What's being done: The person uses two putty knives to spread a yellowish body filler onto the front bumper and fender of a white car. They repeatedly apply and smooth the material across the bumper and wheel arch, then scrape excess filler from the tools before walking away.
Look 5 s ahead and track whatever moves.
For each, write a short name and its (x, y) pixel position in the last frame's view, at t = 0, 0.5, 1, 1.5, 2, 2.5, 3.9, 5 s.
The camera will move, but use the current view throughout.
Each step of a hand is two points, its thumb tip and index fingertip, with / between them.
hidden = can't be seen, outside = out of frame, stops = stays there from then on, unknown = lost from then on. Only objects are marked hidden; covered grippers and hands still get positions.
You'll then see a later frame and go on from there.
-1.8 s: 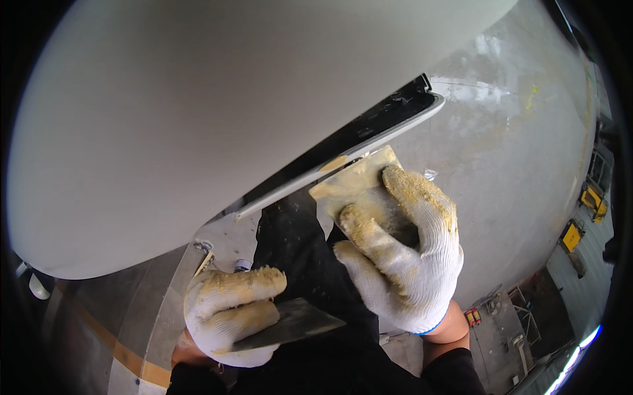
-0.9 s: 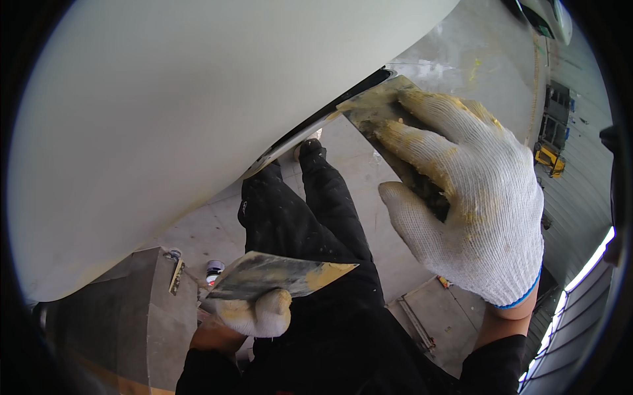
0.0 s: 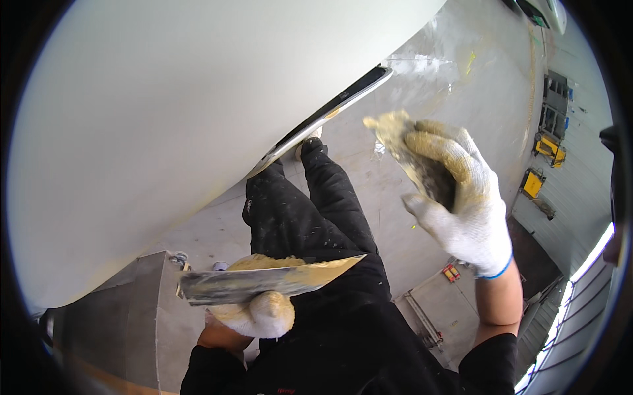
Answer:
yellow filler-coated putty knife: (413, 158) (359, 170) (375, 191) (317, 207) (326, 212) (321, 171) (380, 101) (358, 282)
wide gray steel putty knife: (265, 281) (224, 296) (223, 295) (208, 303) (274, 282) (264, 285) (261, 267) (325, 271)
left hand: (266, 296)/(219, 274) (252, 294)/(216, 317) (256, 308)/(189, 298) (239, 300)/(191, 289) (257, 300)/(247, 254) (256, 306)/(235, 268) (262, 293)/(253, 253) (321, 271)/(318, 232)
right hand: (417, 200)/(417, 148) (352, 219)/(377, 157) (380, 241)/(385, 184) (318, 268)/(345, 199) (351, 242)/(335, 197) (360, 185)/(343, 159) (402, 141)/(384, 77) (347, 309)/(336, 275)

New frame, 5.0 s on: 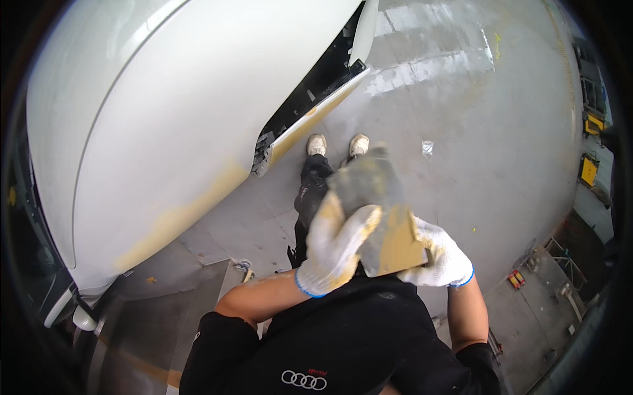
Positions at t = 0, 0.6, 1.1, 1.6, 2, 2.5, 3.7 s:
yellow filler-coated putty knife: (411, 242) (515, 194) (580, 187) (603, 183) (599, 148) (598, 105) hidden
wide gray steel putty knife: (376, 212) (505, 180) (579, 182) (596, 173) (589, 132) (591, 112) hidden
left hand: (373, 211)/(368, 180) (509, 193)/(512, 178) (580, 187)/(581, 175) (597, 177)/(594, 172) (590, 129)/(588, 122) (590, 103)/(588, 108) unknown
right hand: (403, 271)/(391, 235) (521, 198)/(511, 179) (583, 188)/(581, 179) (602, 179)/(601, 176) (599, 146)/(596, 140) (598, 109)/(598, 106) unknown

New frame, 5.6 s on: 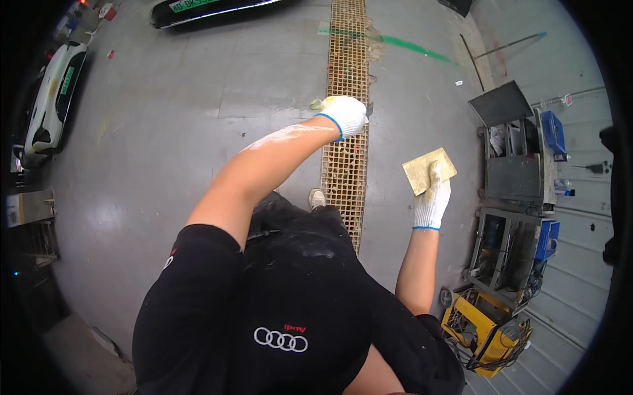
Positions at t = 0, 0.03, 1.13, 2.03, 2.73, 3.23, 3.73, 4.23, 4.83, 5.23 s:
yellow filler-coated putty knife: (429, 171) (430, 173) (362, 164) (169, 131) (88, 164) (75, 182) (67, 194) (69, 219) (53, 220) (44, 234)
wide gray steel putty knife: (366, 110) (367, 108) (324, 166) (156, 145) (88, 169) (75, 184) (67, 195) (69, 220) (53, 221) (44, 235)
left hand: (367, 124)/(353, 122) (367, 123)/(354, 120) (332, 152)/(332, 163) (149, 134)/(153, 131) (78, 166)/(82, 168) (61, 161)/(65, 156) (66, 191)/(71, 189) (68, 220)/(70, 218) (52, 220)/(55, 221) (44, 236)/(45, 234)
right hand: (433, 163)/(432, 157) (435, 165)/(434, 159) (363, 156)/(361, 156) (165, 123)/(170, 125) (83, 158)/(90, 169) (82, 146)/(84, 149) (71, 191)/(74, 193) (61, 211)/(63, 212) (50, 222)/(51, 220) (42, 229)/(47, 230)

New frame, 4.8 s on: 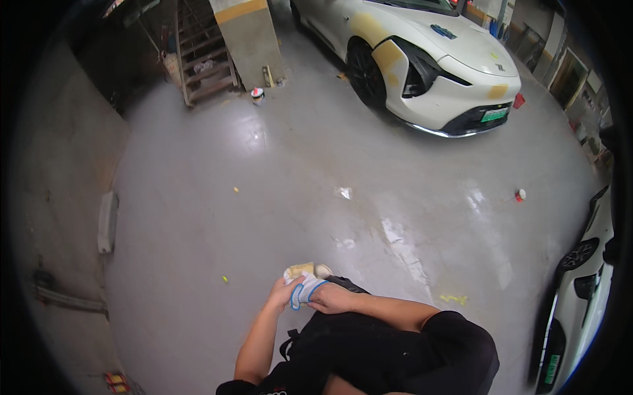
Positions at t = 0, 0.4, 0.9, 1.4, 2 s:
yellow filler-coated putty knife: (301, 271) (228, 182) (245, 124) (240, 101) (259, 100)
wide gray steel putty knife: (299, 273) (226, 183) (243, 125) (239, 102) (258, 101)
left hand: (302, 275)/(300, 272) (221, 188)/(228, 185) (238, 128)/(244, 133) (212, 134)/(214, 139) (207, 116)/(206, 119)
right hand: (309, 306)/(313, 303) (240, 177)/(242, 187) (240, 130)/(246, 130) (238, 102)/(243, 105) (254, 101)/(259, 104)

